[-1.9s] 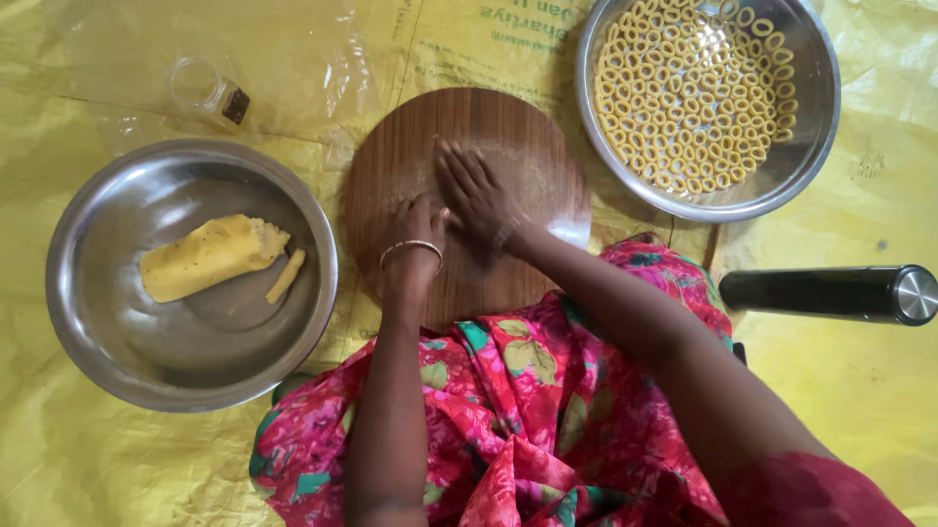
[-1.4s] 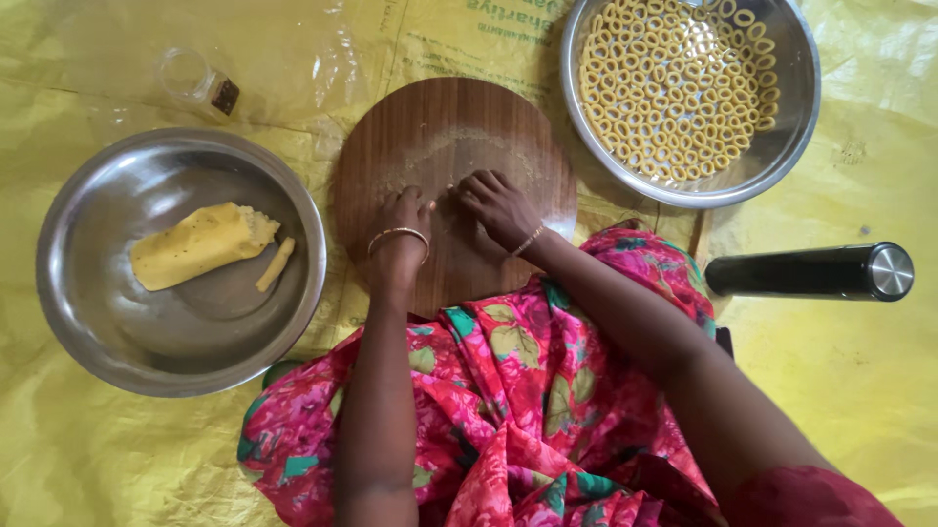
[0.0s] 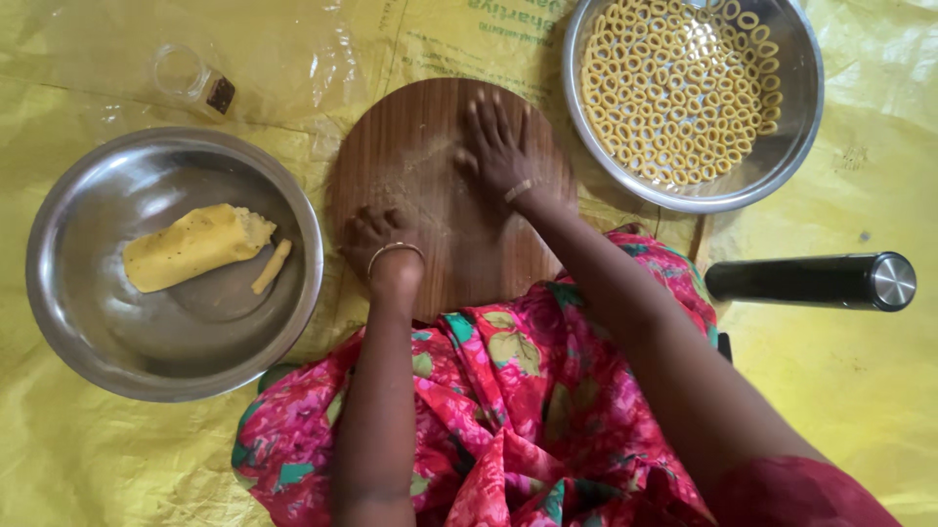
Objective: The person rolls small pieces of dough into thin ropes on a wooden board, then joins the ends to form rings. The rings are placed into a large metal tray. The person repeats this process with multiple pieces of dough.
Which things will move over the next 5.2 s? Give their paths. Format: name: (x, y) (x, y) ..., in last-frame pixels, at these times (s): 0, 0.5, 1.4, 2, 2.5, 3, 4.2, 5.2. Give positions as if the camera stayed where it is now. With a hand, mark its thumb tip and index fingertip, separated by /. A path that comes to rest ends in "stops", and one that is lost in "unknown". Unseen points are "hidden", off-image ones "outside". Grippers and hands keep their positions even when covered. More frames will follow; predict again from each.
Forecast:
small dough piece / thin dough rope: hidden hidden hidden (469, 205) (457, 188) (446, 172) (461, 190) (498, 160)
left hand: (411, 238)/(387, 208) (406, 239)/(381, 206) (407, 238)/(382, 207) (420, 240)/(383, 207) (407, 237)/(379, 208) (407, 234)/(378, 206) (417, 252)/(383, 197) (501, 188)/(492, 141)
right hand: (459, 154)/(474, 106) (481, 206)/(469, 194) (435, 202)/(454, 145) (458, 247)/(483, 193) (457, 224)/(454, 177) (435, 196)/(454, 141) (463, 235)/(472, 187) (551, 150)/(535, 145)

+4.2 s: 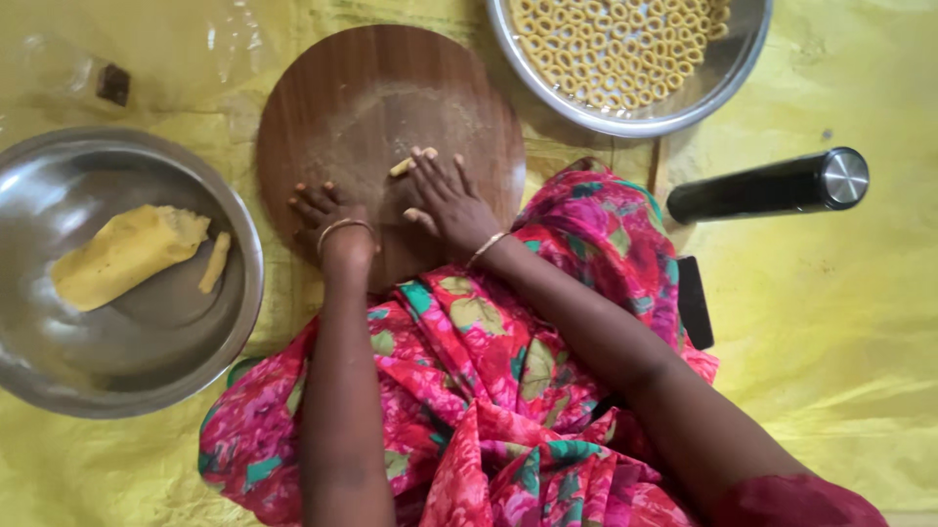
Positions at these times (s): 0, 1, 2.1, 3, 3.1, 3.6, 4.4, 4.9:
small dough piece / thin dough rope: (403, 167) (442, 128) (401, 154) (428, 139) (432, 137) (421, 102) (410, 141) (382, 150)
left hand: (369, 236)/(324, 182) (452, 157)/(431, 108) (392, 237)/(345, 197) (387, 235)/(343, 198) (389, 234)/(347, 195) (391, 229)/(348, 190) (391, 228)/(360, 196) (390, 228)/(359, 198)
right hand: (411, 215)/(415, 162) (495, 112)/(479, 108) (406, 193)/(414, 129) (356, 144)/(360, 84) (378, 192)/(378, 134) (357, 157)/(355, 95) (373, 206)/(360, 151) (390, 172)/(399, 112)

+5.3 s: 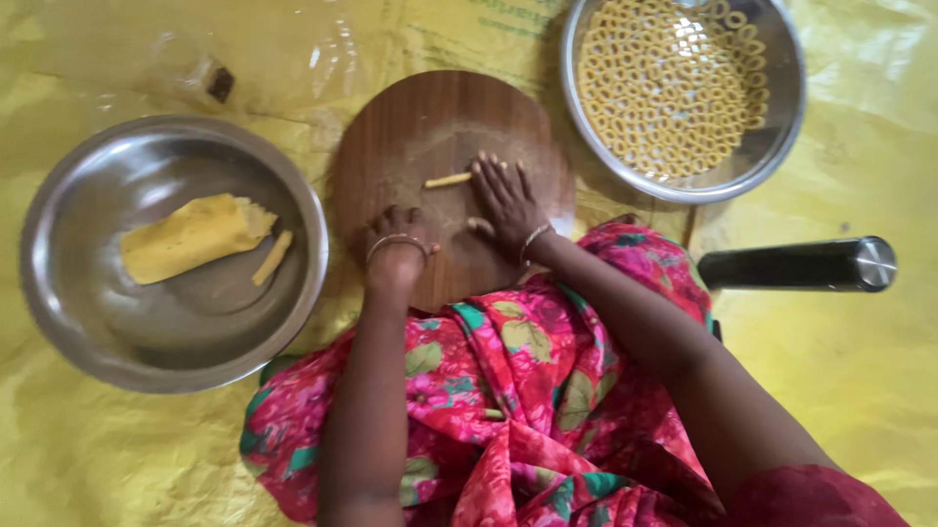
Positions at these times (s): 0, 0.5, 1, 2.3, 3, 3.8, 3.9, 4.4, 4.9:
small dough piece / thin dough rope: (451, 179) (452, 152) (473, 183) (467, 159) (451, 154) (460, 149) (466, 160) (466, 153) (462, 169)
left hand: (438, 247)/(412, 212) (439, 245)/(406, 207) (438, 245)/(406, 201) (439, 248)/(406, 207) (439, 246)/(408, 206) (422, 231)/(384, 197) stops
right hand: (468, 220)/(477, 166) (455, 166)/(473, 110) (501, 230)/(511, 177) (471, 190)/(484, 136) (435, 176)/(454, 122) (416, 184)/(430, 124) (427, 214)/(435, 155) (407, 199)/(415, 140) (421, 237)/(428, 179)

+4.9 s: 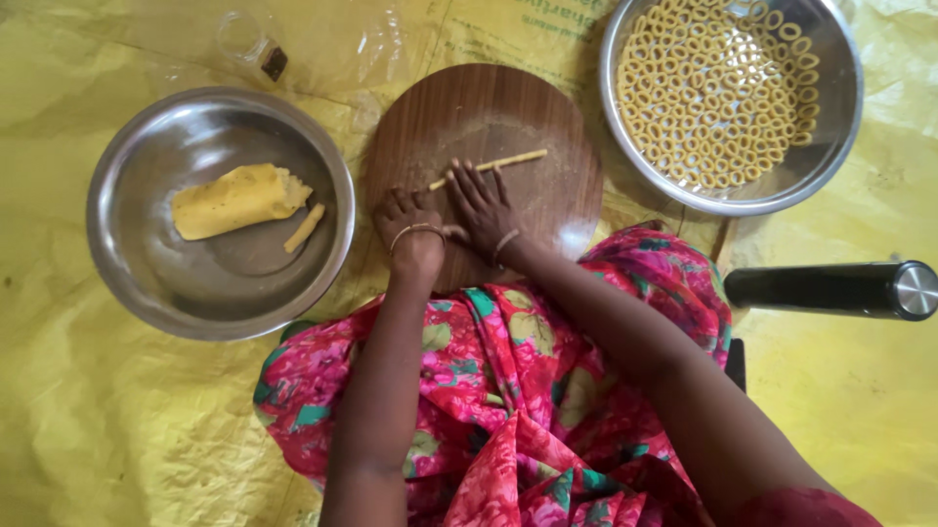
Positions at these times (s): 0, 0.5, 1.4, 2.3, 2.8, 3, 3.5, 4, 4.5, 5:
small dough piece / thin dough rope: (487, 165) (493, 168) (504, 171) (501, 173) (489, 157) (501, 177) (500, 149) (505, 173) (498, 178) (494, 156)
left hand: (442, 227)/(412, 191) (439, 205)/(425, 171) (459, 186)/(458, 178) (443, 163)/(435, 151) (445, 162)/(437, 149) (449, 162)/(440, 147) (442, 160)/(433, 147) (443, 159)/(432, 146) (429, 153)/(419, 139) (423, 148)/(412, 135)
right hand: (442, 228)/(454, 173) (464, 222)/(459, 177) (556, 159)/(548, 151) (522, 202)/(537, 158) (476, 177)/(495, 124) (496, 220)/(509, 169) (457, 186)/(474, 132) (451, 230)/(458, 174) (454, 250)/(462, 195) (430, 210)/(433, 157)

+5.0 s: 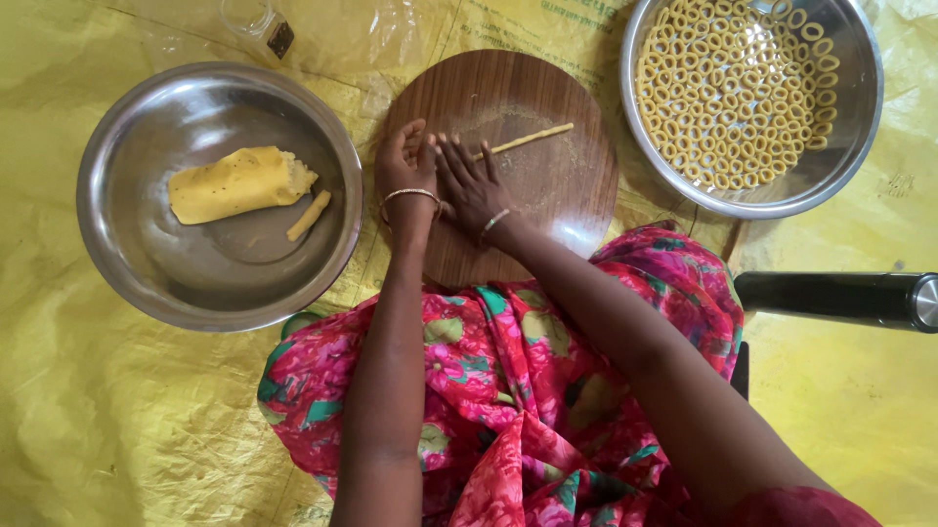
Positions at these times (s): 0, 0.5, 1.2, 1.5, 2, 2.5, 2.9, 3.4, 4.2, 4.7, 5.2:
small dough piece / thin dough rope: (503, 146) (499, 145) (496, 147) (501, 170) (499, 161) (502, 156) (504, 180) (503, 166) (507, 179) (508, 174) (504, 153)
right hand: (435, 201)/(439, 145) (427, 204)/(426, 151) (418, 221)/(417, 174) (434, 234)/(439, 181) (424, 227)/(432, 173) (430, 198)/(440, 142) (448, 241)/(462, 182) (448, 221)/(463, 162) (480, 229)/(502, 175) (480, 227)/(499, 169) (491, 179)/(515, 124)

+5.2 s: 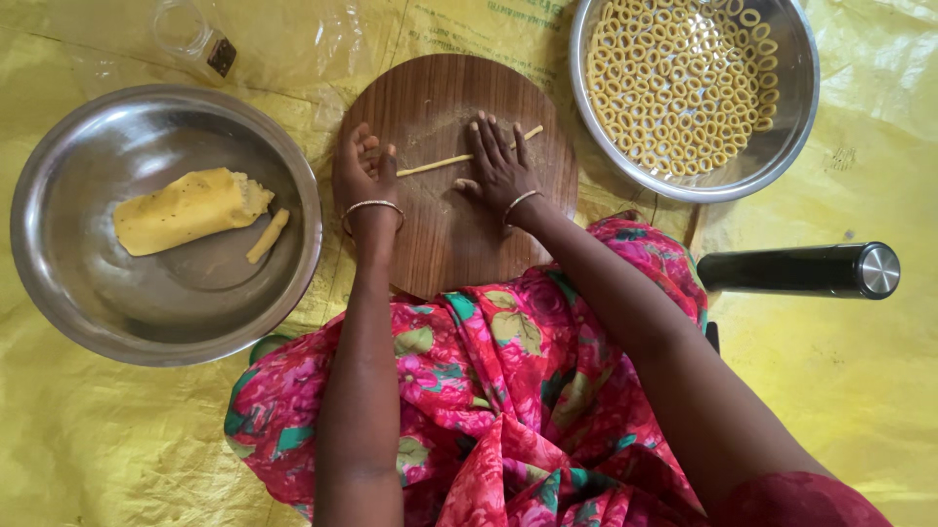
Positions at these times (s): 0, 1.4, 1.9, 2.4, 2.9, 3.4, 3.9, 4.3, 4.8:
small dough piece / thin dough rope: (467, 157) (466, 162) (470, 171) (466, 174) (466, 174) (474, 163) (479, 157) (457, 169) (458, 176)
left hand: (393, 149)/(365, 126) (395, 154)/(367, 129) (395, 154)/(368, 131) (373, 148)/(345, 126) (378, 152)/(354, 131) (386, 161)/(370, 139) (407, 170)/(397, 158) (446, 181)/(464, 190) (450, 172)/(450, 168)
right hand: (456, 184)/(476, 127) (501, 165)/(521, 113) (515, 173)/(534, 125) (519, 176)/(544, 125) (537, 173)/(543, 125) (567, 139)/(557, 125) (553, 133)/(554, 121) (488, 206)/(484, 195) (483, 176)/(478, 163)

